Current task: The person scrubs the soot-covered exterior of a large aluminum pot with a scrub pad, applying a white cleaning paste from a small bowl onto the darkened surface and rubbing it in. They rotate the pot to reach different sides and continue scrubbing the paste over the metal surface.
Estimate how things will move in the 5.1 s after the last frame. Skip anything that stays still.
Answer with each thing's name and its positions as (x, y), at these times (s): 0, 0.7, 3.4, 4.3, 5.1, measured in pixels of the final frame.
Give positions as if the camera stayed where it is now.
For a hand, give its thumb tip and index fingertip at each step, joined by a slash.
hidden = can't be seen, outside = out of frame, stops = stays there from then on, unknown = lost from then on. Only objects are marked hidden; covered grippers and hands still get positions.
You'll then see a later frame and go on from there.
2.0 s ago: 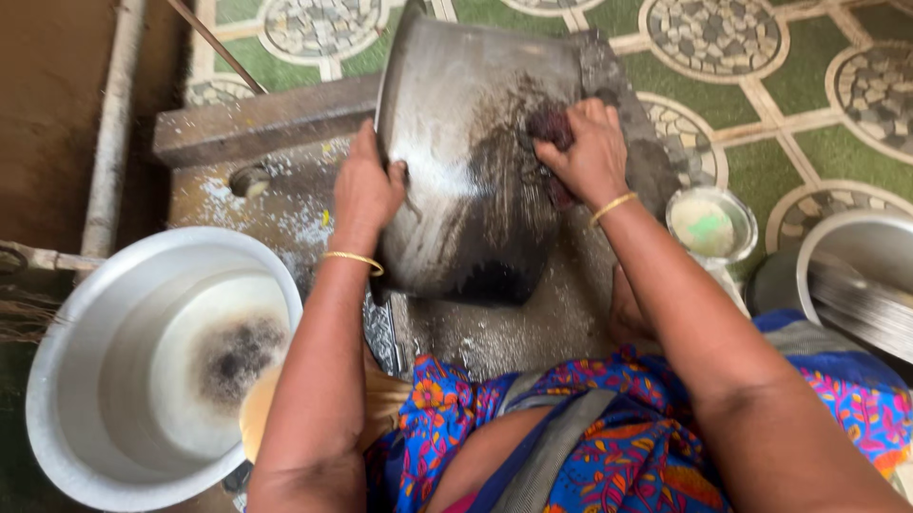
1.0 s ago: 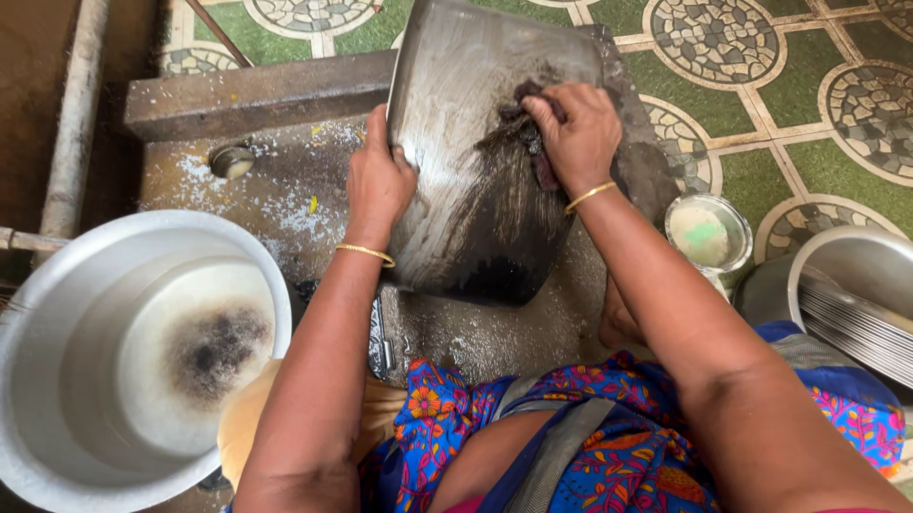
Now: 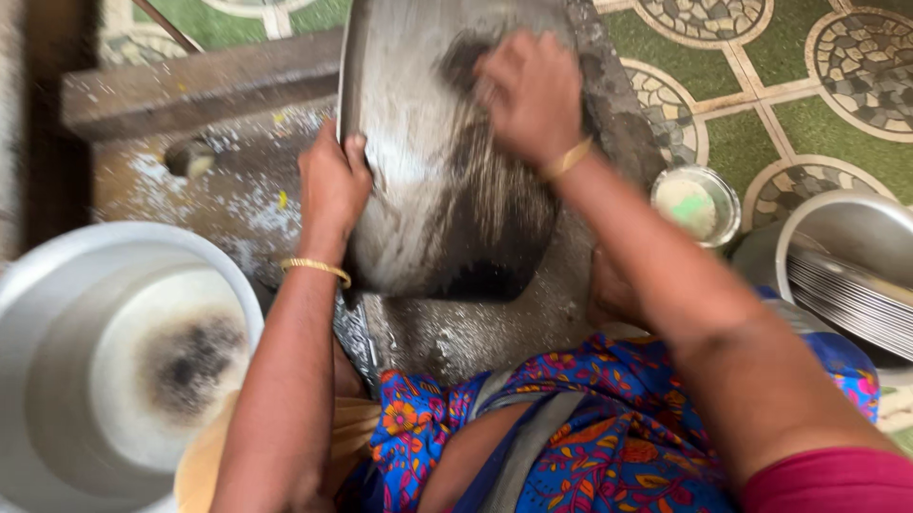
large sooty aluminum pot: (451, 143) (454, 140) (437, 144) (436, 135) (471, 163)
dark maroon scrub pad: (474, 64) (443, 59) (495, 32) (463, 69) hidden
left hand: (354, 137)/(344, 120) (356, 122)/(340, 114) (329, 105)/(315, 97) (337, 115)/(311, 86) (128, 400)/(93, 384)
right hand: (480, 94)/(491, 76) (438, 60)/(454, 58) (498, 65)/(516, 49) (479, 77)/(487, 60) unknown

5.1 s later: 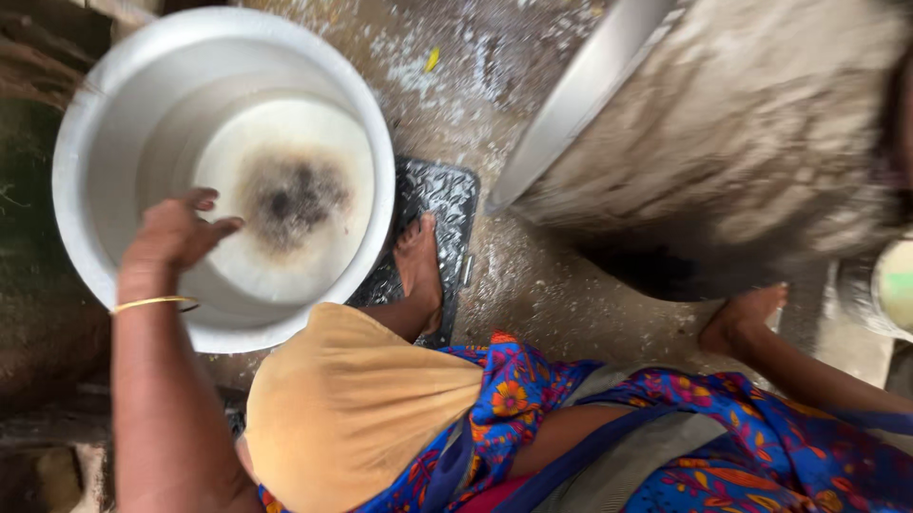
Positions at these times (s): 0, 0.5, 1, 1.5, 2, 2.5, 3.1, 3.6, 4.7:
large sooty aluminum pot: (710, 122) (694, 135) (698, 148) (711, 118) (726, 97) (748, 67) (742, 67) (749, 89) hidden
dark maroon scrub pad: hidden hidden hidden hidden hidden outside outside (755, 9) hidden
whitish cylindrical can: hidden hidden hidden hidden (358, 359) (318, 345) (178, 248) (671, 170) (309, 103)
left hand: (247, 223)/(216, 189) (311, 270)/(291, 220) (317, 274)/(299, 238) (255, 267)/(249, 253) (335, 380)/(328, 352) (360, 380)/(350, 384) (200, 259)/(199, 233) (790, 70)/(793, 38) outside

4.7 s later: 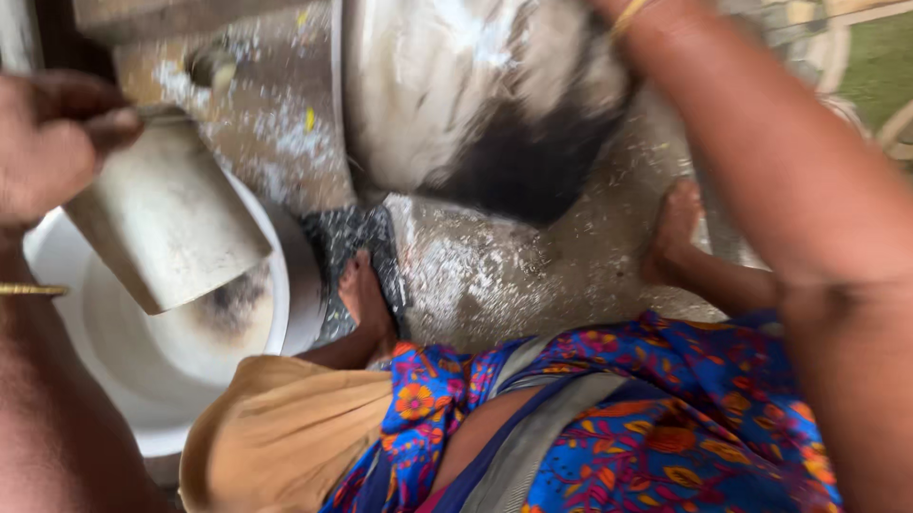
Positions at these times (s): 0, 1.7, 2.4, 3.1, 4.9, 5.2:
large sooty aluminum pot: hidden (472, 49) (464, 23) (458, 47) (481, 86) (440, 77)
whitish cylindrical can: (164, 211) (188, 244) (201, 195) (208, 330) (205, 253) (205, 253)
left hand: (139, 125)/(136, 113) (173, 235)/(175, 204) (175, 140)/(172, 115) (195, 284)/(188, 273) (368, 186)/(388, 160) (329, 85)/(316, 42)

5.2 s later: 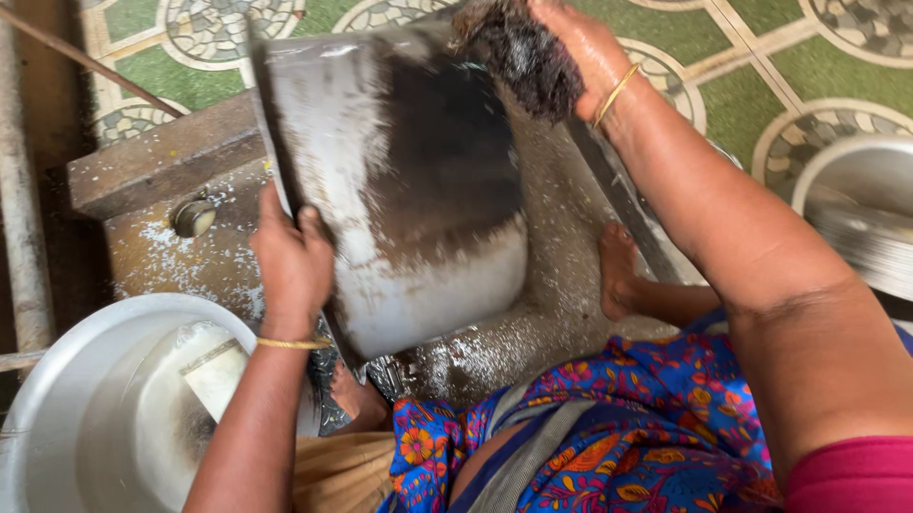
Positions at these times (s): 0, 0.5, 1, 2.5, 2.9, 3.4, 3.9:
large sooty aluminum pot: (397, 188) (357, 190) (344, 188) (371, 180) (374, 181) (374, 202) (373, 204)
dark maroon scrub pad: (522, 60) (567, 197) (578, 250) stops
left hand: (309, 212)/(294, 184) (272, 220)/(241, 193) (244, 220)/(212, 180) (260, 176)/(247, 168) (262, 178)/(244, 161) (258, 172)/(237, 155) (283, 181)/(239, 168)
right hand: (538, 4)/(519, 12) (556, 200)/(573, 187) (612, 213)/(674, 189) (455, 101)/(447, 75) (434, 189)/(429, 126) (492, 209)/(473, 160) (500, 176)/(487, 143)

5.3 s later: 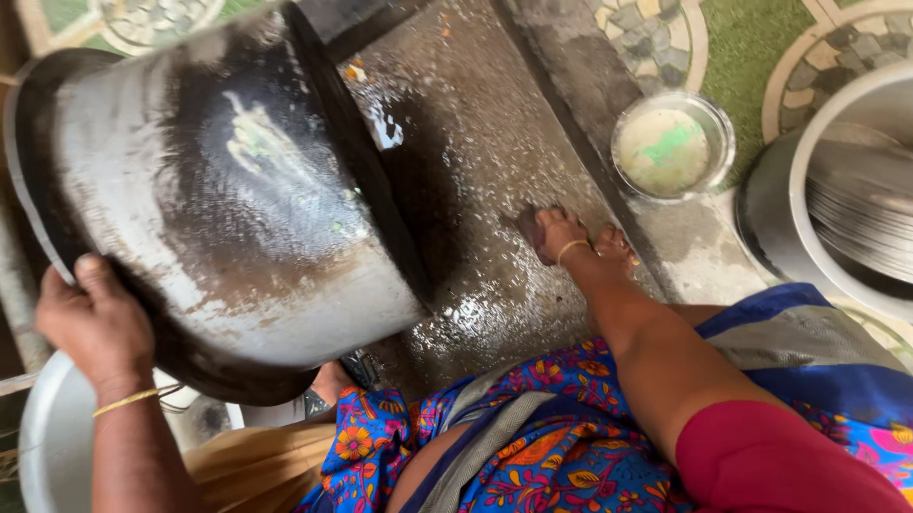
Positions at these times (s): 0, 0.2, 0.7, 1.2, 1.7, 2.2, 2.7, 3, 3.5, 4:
large sooty aluminum pot: (221, 200) (231, 202) (248, 200) (272, 214) (282, 212) (293, 222) (289, 207) (268, 213) (268, 210) (264, 201)
dark maroon scrub pad: (536, 228) (540, 232) (515, 192) (474, 141) (257, 180) (260, 67) (251, 283) (202, 118) (192, 175) (216, 109)
left hand: (84, 262)/(97, 264) (94, 257)/(104, 259) (119, 236)/(119, 242) (146, 230)/(147, 229) (159, 222)/(157, 219) (195, 257)/(185, 251) (165, 238)/(152, 226) (149, 225)/(145, 223) (142, 212)/(133, 199) (151, 232)/(145, 226)
right hand: (534, 237)/(536, 211) (530, 229)/(536, 203) (524, 150)/(497, 154) (470, 100)/(466, 101) (301, 157)/(290, 108) (267, 59)/(268, 25) (290, 257)/(274, 241) (236, 114)/(252, 93) (247, 189)/(239, 147) (269, 96)/(261, 75)

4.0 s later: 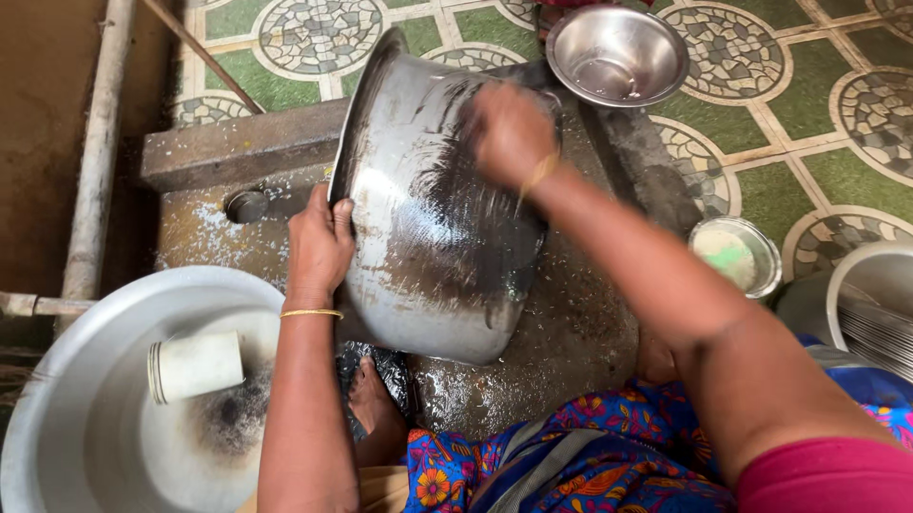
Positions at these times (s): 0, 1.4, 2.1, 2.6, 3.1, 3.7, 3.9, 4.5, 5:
large sooty aluminum pot: (442, 207) (448, 196) (435, 194) (428, 200) (420, 201) (420, 194) (415, 193) stops
dark maroon scrub pad: (478, 125) (399, 272) (465, 243) (518, 113) (510, 233) (549, 171) (501, 188) (450, 257) (533, 112)
left hand: (344, 200)/(337, 195) (349, 176)/(344, 168) (342, 170)/(321, 160) (327, 166)/(313, 175) (309, 157)/(302, 170) (315, 150)/(306, 155) (309, 158)/(298, 155) (300, 166)/(293, 160) (289, 174)/(283, 169)
right hand: (483, 134)/(486, 118) (402, 264)/(404, 256) (473, 251)/(467, 222) (502, 127)/(522, 101) (510, 229)/(511, 200) (535, 182)/(546, 157) (500, 190)/(503, 166) (453, 267)/(460, 238) (526, 129)/(535, 112)

